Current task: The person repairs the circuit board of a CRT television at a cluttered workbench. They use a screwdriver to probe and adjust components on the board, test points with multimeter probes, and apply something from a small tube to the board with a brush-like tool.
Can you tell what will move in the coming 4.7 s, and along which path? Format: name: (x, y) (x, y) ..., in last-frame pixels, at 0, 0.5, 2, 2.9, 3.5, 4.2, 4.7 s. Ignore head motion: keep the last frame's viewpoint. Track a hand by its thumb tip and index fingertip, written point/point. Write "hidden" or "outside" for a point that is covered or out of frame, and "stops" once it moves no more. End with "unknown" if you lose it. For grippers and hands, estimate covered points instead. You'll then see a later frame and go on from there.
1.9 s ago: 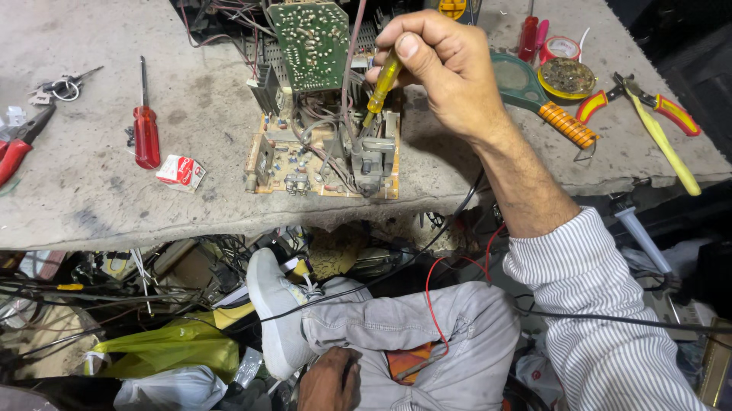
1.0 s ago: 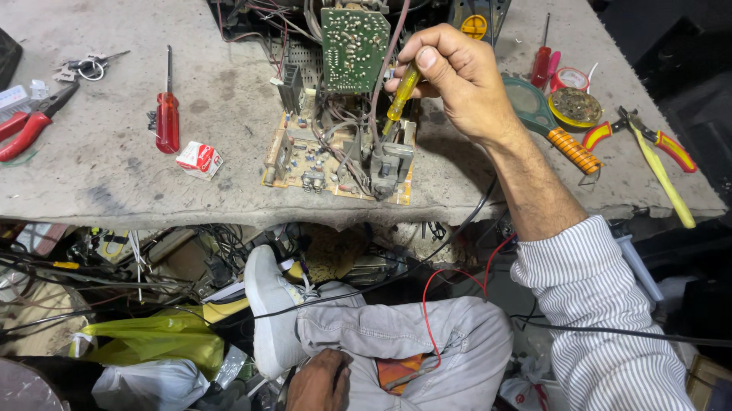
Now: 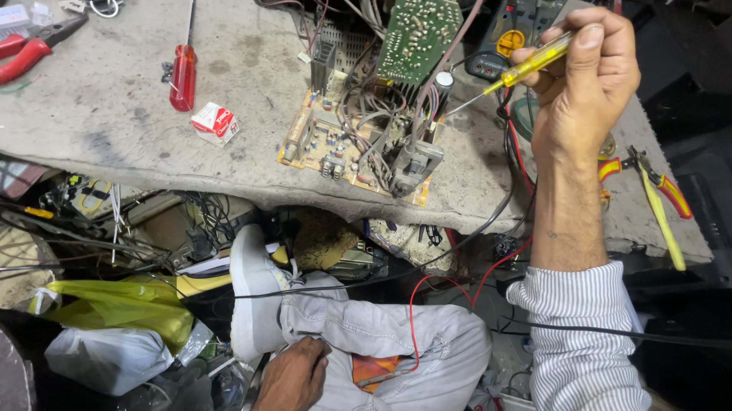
yellow tester screwdriver: (520, 71) (448, 97) (536, 48) (572, 64) (572, 89) (569, 93) hidden
small red and white box: (215, 123) (215, 123) (215, 123) (194, 90) (191, 83) stops
left hand: (323, 362)/(325, 349) (323, 360)/(327, 346) (327, 355)/(330, 343) (213, 113)/(176, 54) (299, 161)/(308, 84) (309, 189)/(305, 137) (315, 176)/(301, 135)
right hand: (591, 27)/(570, 27) (487, 59)/(467, 54) outside/(590, 7) (641, 34)/(611, 40) (604, 41)/(586, 51) (608, 24)/(580, 43) (474, 51)/(479, 55)

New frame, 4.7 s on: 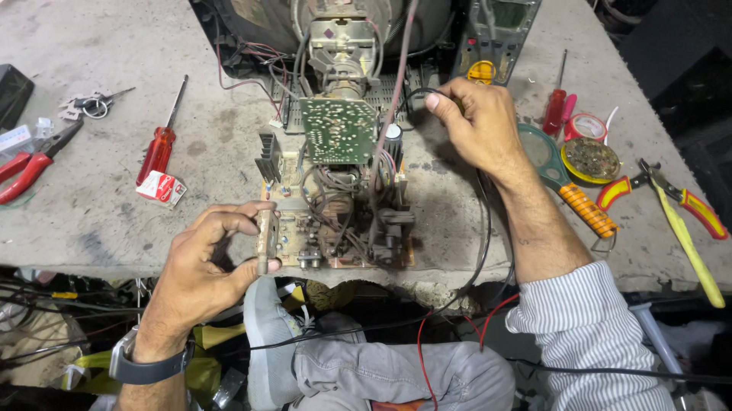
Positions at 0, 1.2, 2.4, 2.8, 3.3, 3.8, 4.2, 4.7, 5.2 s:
yellow tester screwdriver: hidden (615, 98) (614, 97) (613, 94) (601, 102) (596, 105) (596, 101) (580, 99) (499, 106)
tan TV main circuit board: (335, 219) (407, 204) (421, 197) (424, 196) (427, 193) (428, 193) (428, 194) (426, 196) (407, 208)
left hand: (277, 263)/(255, 229) (311, 112)/(303, 108) (326, 107)/(322, 104) (325, 113)/(325, 109) (322, 116)/(326, 113) (332, 119)/(336, 114) (327, 114)/(334, 114) (329, 119)/(344, 107) (338, 108)/(339, 110)
right hand: (432, 99)/(442, 99) (671, 28)/(639, 55) (660, 24)/(633, 53) (666, 16)/(633, 49) (653, 9)/(622, 45) (653, 11)/(620, 44) (654, 13)/(624, 45) (630, 17)/(602, 42) (524, 48)/(515, 51)

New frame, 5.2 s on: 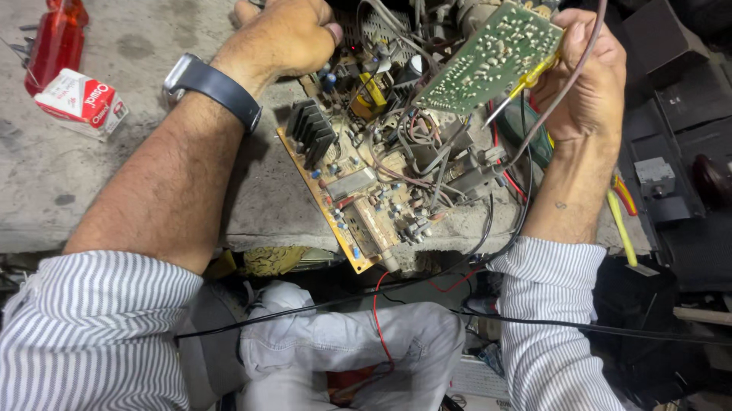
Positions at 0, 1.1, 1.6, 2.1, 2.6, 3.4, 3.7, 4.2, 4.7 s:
yellow tester screwdriver: (530, 80) (483, 114) (487, 110) (486, 109) (490, 106) stops
left hand: (337, 37)/(331, 41) (348, 21)/(321, 54) (353, 1)/(325, 47) unknown
right hand: (580, 25)/(561, 25) (536, 61)/(506, 42) (540, 43)/(515, 29) (543, 46)/(513, 47) (545, 43)/(514, 46) (552, 39)/(515, 62) (549, 41)/(511, 58) (547, 48)/(517, 55) (548, 46)/(519, 61)

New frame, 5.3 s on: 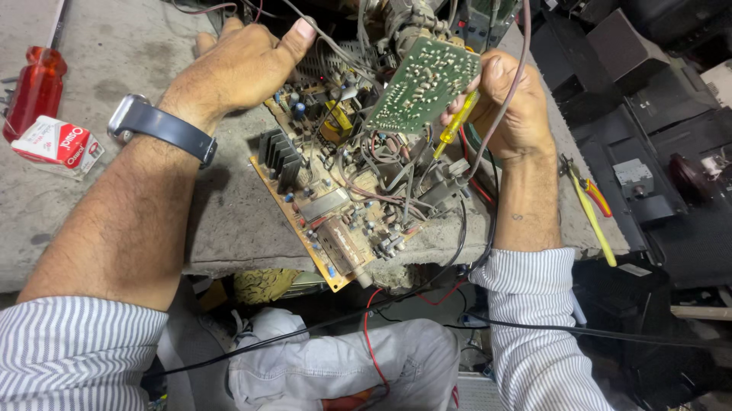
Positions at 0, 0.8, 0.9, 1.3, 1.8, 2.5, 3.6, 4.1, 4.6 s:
left hand: (306, 29)/(269, 93) (295, 34)/(265, 75) (295, 36)/(260, 69) (294, 40)/(261, 74) (299, 27)/(271, 86) (294, 28)/(273, 87) unknown
right hand: (498, 65)/(477, 87) (490, 80)/(468, 95) (495, 81)/(468, 101) (505, 87)/(479, 113) (509, 79)/(487, 101) (510, 85)/(483, 102) unknown

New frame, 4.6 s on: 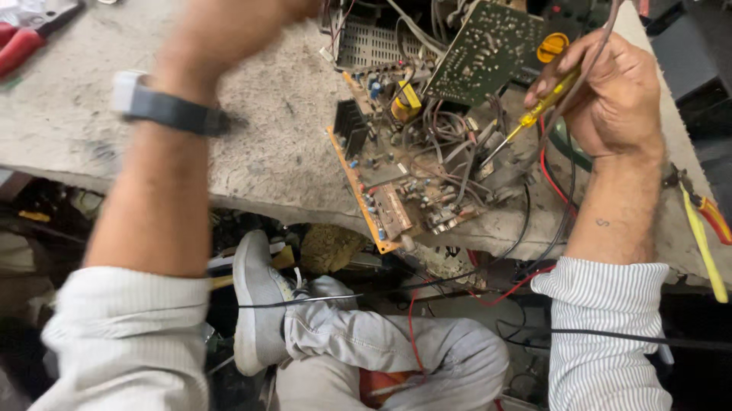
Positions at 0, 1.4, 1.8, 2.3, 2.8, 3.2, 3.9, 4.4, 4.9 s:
right hand: (602, 56)/(574, 79) (603, 59)/(577, 88) (604, 60)/(570, 87) (589, 60)/(558, 86) (590, 61)/(560, 81) (593, 62)/(560, 85) stops

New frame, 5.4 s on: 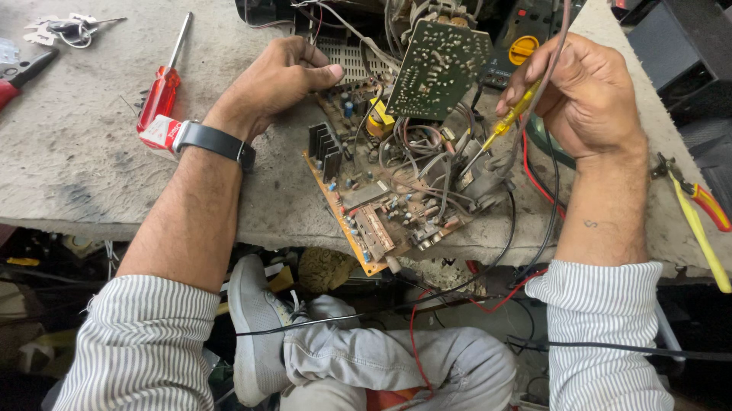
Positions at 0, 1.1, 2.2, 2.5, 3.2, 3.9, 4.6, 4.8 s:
left hand: (338, 72)/(327, 73) (334, 29)/(334, 59) (357, 30)/(335, 57) (360, 24)/(339, 60) (365, 29)/(344, 46) (356, 25)/(343, 43) (341, 7)/(353, 48) (339, 7)/(351, 48)
right hand: (567, 63)/(538, 86) (567, 60)/(537, 85) (571, 51)/(549, 81) (573, 46)/(549, 81) (572, 45)/(548, 81) (572, 47)/(544, 78) (568, 52)/(540, 81) (565, 52)/(535, 80)

